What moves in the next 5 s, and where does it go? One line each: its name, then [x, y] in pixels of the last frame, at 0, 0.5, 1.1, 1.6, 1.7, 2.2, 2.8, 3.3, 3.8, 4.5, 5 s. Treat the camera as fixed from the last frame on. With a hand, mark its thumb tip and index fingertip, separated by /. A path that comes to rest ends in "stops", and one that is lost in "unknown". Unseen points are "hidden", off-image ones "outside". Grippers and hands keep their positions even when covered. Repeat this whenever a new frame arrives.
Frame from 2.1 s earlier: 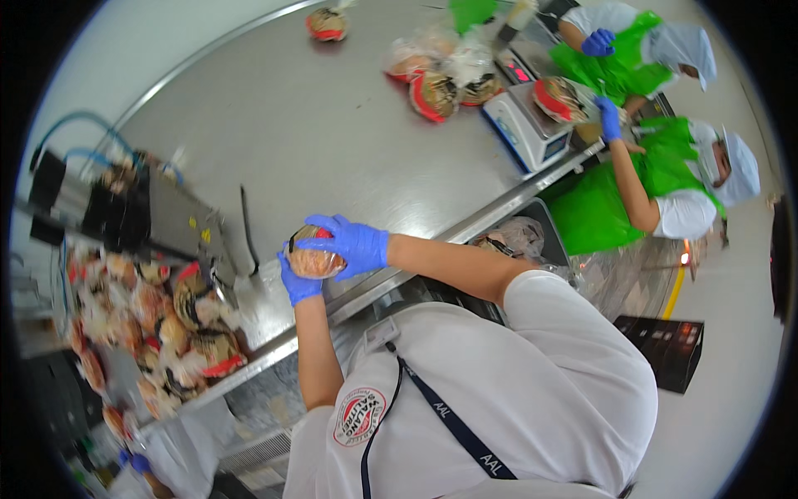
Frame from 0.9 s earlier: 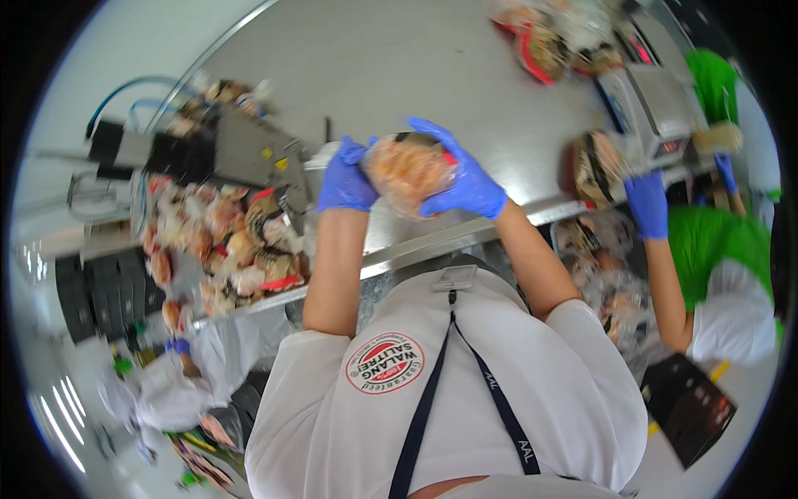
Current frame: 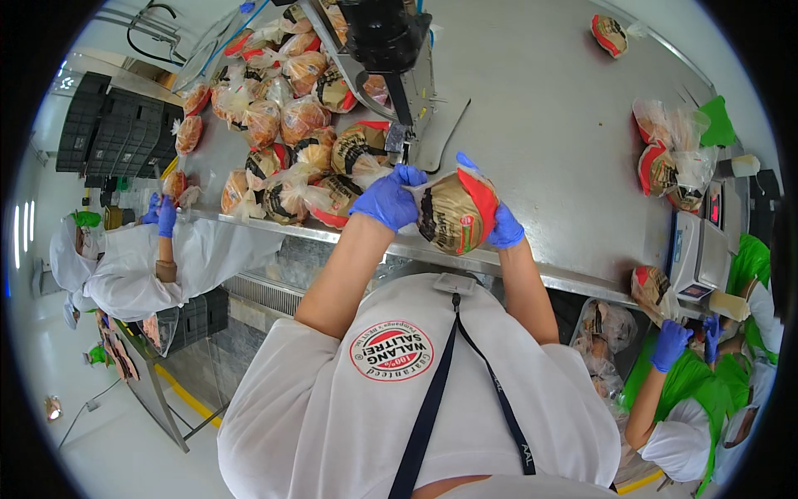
bagged ham with gold and red label: [456, 211] [450, 162] [448, 154] [442, 149] [442, 154] [223, 146] hidden hidden hidden hidden hidden
bagged ham with gold and red label: [658, 170] [658, 170] [658, 170] [658, 170] [658, 170] [654, 174] [563, 182] [551, 204] [540, 193] [530, 215] [511, 220]
left hand: [409, 166]/[415, 167] [407, 139]/[407, 140] [404, 135]/[400, 132] [384, 140]/[386, 140] [366, 145]/[370, 144] [215, 138]/[218, 138] [502, 187]/[490, 156] [554, 207]/[545, 174] [549, 159]/[543, 158] [527, 170]/[534, 162] [520, 188]/[489, 154]
right hand: [506, 199]/[463, 165] [477, 151]/[458, 140] [470, 146]/[450, 136] [457, 129]/[431, 124] [467, 129]/[444, 125] [684, 168]/[692, 179] [616, 165]/[610, 169] [569, 211]/[571, 184] [575, 163]/[570, 159] [576, 151]/[567, 143] [527, 168]/[532, 159]

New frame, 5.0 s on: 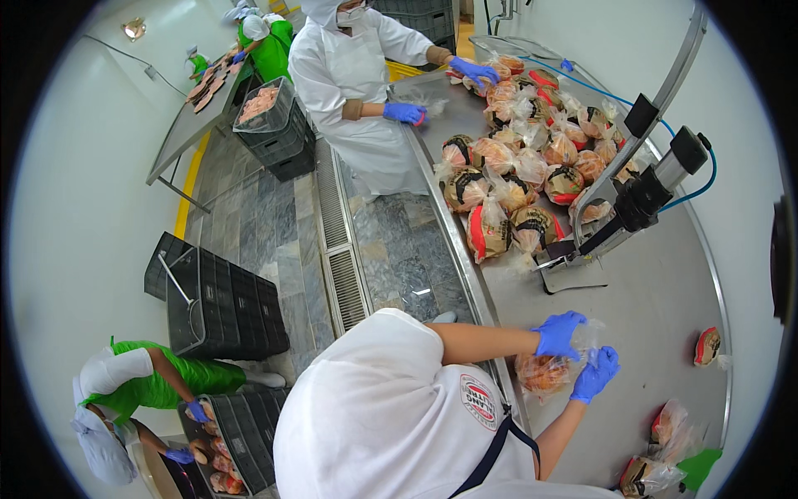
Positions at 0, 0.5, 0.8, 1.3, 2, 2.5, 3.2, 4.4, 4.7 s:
bagged ham with gold and red label: [545, 369] [544, 374] [560, 378] [559, 379] [553, 355] [564, 359] [555, 349] [548, 341] [559, 338]
left hand: [577, 356]/[585, 320] [566, 376]/[572, 339] [575, 383]/[591, 369] [588, 380]/[600, 370] [579, 349]/[573, 340] [566, 370]/[576, 348] [561, 339]/[565, 334] [549, 321]/[551, 326] [564, 299]/[569, 311]
right hand: [592, 352]/[599, 351] [588, 352]/[582, 359] [592, 366]/[589, 367] [580, 367]/[581, 359] [563, 359]/[586, 351] [556, 345]/[559, 341] [579, 343]/[581, 331] [567, 338]/[568, 330] [559, 349]/[582, 336]

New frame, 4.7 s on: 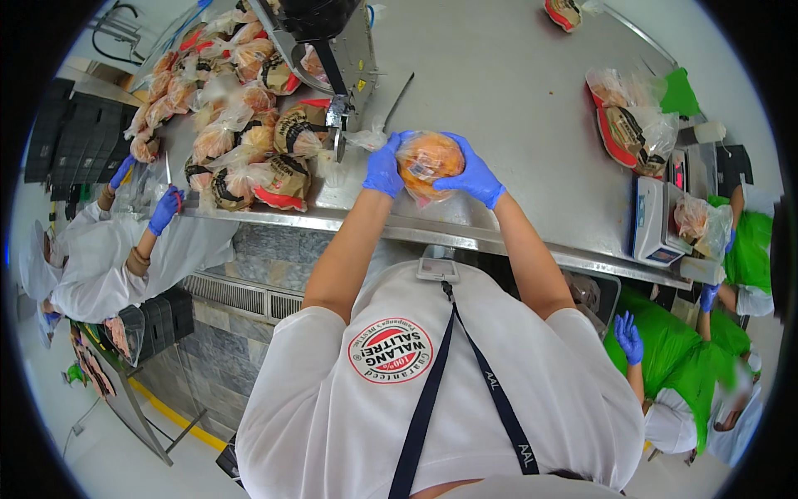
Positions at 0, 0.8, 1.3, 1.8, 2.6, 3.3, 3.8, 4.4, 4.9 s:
bagged ham with gold and red label: [430, 165] [428, 147] [444, 136] [433, 123] [394, 128] [401, 168] [397, 141] [398, 126] [397, 122]
left hand: [395, 133]/[412, 133] [361, 103]/[369, 112] [375, 78]/[380, 93] [367, 83]/[367, 93] [320, 94]/[331, 103] [333, 136]/[331, 145] [346, 110]/[347, 114] [351, 115]/[349, 114] [348, 109]/[353, 116]
right hand: [440, 174]/[445, 136] [458, 161]/[456, 112] [466, 115]/[432, 119] [468, 119]/[440, 111] [420, 137]/[428, 95] [424, 132]/[397, 141] [412, 125]/[399, 123] [390, 114]/[385, 114] [388, 127]/[389, 121]

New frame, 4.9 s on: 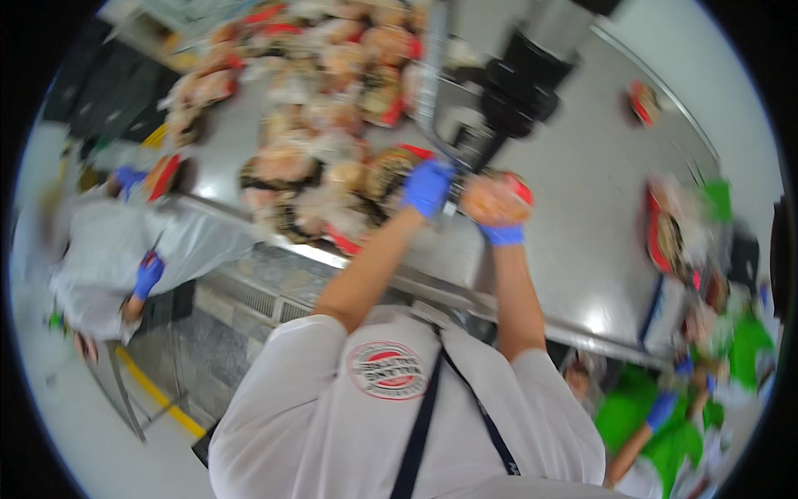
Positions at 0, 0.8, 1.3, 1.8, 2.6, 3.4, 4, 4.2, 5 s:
bagged ham with gold and red label: [496, 200] [489, 241] [231, 85] [236, 132] hidden hidden hidden hidden hidden
bagged ham with gold and red label: [666, 240] [666, 240] [666, 240] [667, 250] [650, 253] [550, 302] [531, 273] [540, 271] [545, 285]
left hand: [453, 170]/[453, 177] [470, 189]/[482, 201] [244, 81]/[247, 78] [250, 127]/[255, 122] [658, 233]/[670, 205] [547, 301]/[552, 267] [543, 265]/[537, 242] [548, 233]/[547, 228] [573, 263]/[571, 253]
right hand: [484, 200]/[485, 193] [512, 209]/[502, 194] [676, 178]/[690, 163] [660, 266]/[666, 271] [643, 243]/[643, 242] [625, 283]/[646, 265] [580, 254]/[573, 250] [569, 263]/[567, 249] [543, 268]/[559, 247]

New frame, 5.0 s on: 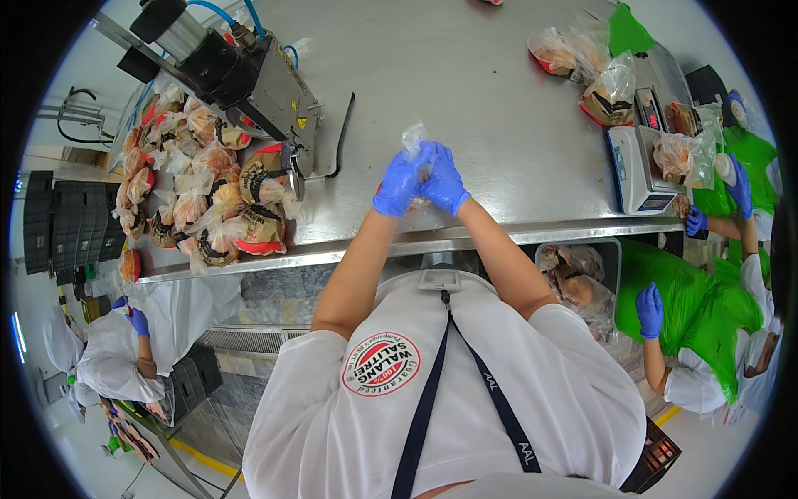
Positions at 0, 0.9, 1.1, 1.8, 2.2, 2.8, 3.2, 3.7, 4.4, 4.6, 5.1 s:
bagged ham with gold and red label: [419, 187] [416, 183] [406, 178] [402, 194] [426, 203] [419, 175] [419, 144] [413, 133] [389, 150] [375, 175] [338, 157]
left hand: [424, 150]/[426, 143] [392, 169]/[399, 164] [391, 168]/[402, 162] [392, 186]/[407, 175] [433, 195]/[436, 184] [391, 153]/[409, 146] [383, 98]/[413, 97] [344, 92]/[341, 115] [337, 142]/[348, 138] [327, 153]/[338, 149] [296, 149]/[298, 152]
right hand: [412, 174]/[416, 146] [436, 149]/[423, 150] [419, 156]/[411, 153] [415, 177]/[411, 168] [434, 190]/[431, 177] [443, 179]/[440, 150] [439, 167]/[449, 133] [436, 158]/[450, 87] [438, 171]/[406, 92] [422, 133]/[379, 121] [375, 137]/[358, 136]

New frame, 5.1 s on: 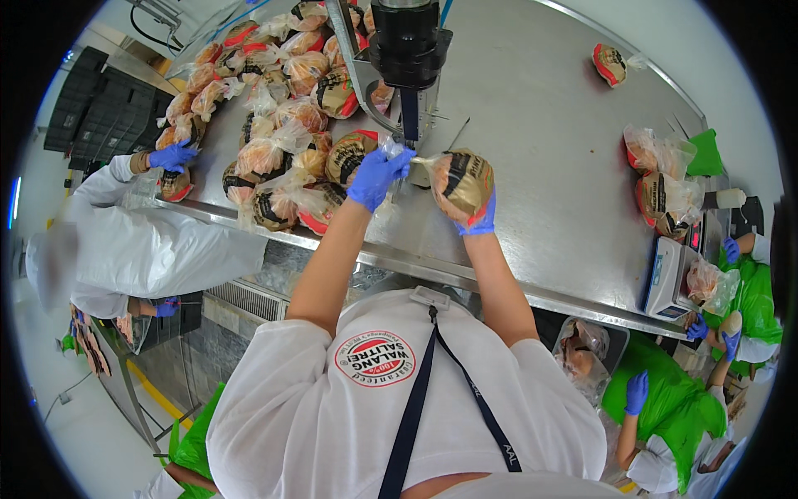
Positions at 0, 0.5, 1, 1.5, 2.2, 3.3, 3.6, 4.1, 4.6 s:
bagged ham with gold and red label: [461, 186] [445, 172] [441, 178] [445, 170] [443, 182] [219, 115] [208, 141] hidden hidden
bagged ham with gold and red label: [657, 200] [657, 200] [657, 200] [657, 200] [657, 200] [657, 200] [657, 200] [646, 195] [542, 244]
left hand: [410, 153]/[409, 156] [399, 145]/[399, 148] [397, 151]/[397, 153] [399, 145]/[399, 152] [394, 145]/[401, 147] [179, 89]/[182, 89] [207, 127]/[201, 134] [454, 213]/[455, 187] [548, 254]/[551, 210]
right hand: [479, 171]/[465, 163] [477, 160]/[457, 153] [465, 183]/[440, 178] [474, 160]/[456, 152] [463, 159]/[449, 156] [639, 214]/[656, 217] [678, 221]/[698, 208] [655, 200]/[655, 196] [583, 204]/[579, 203]

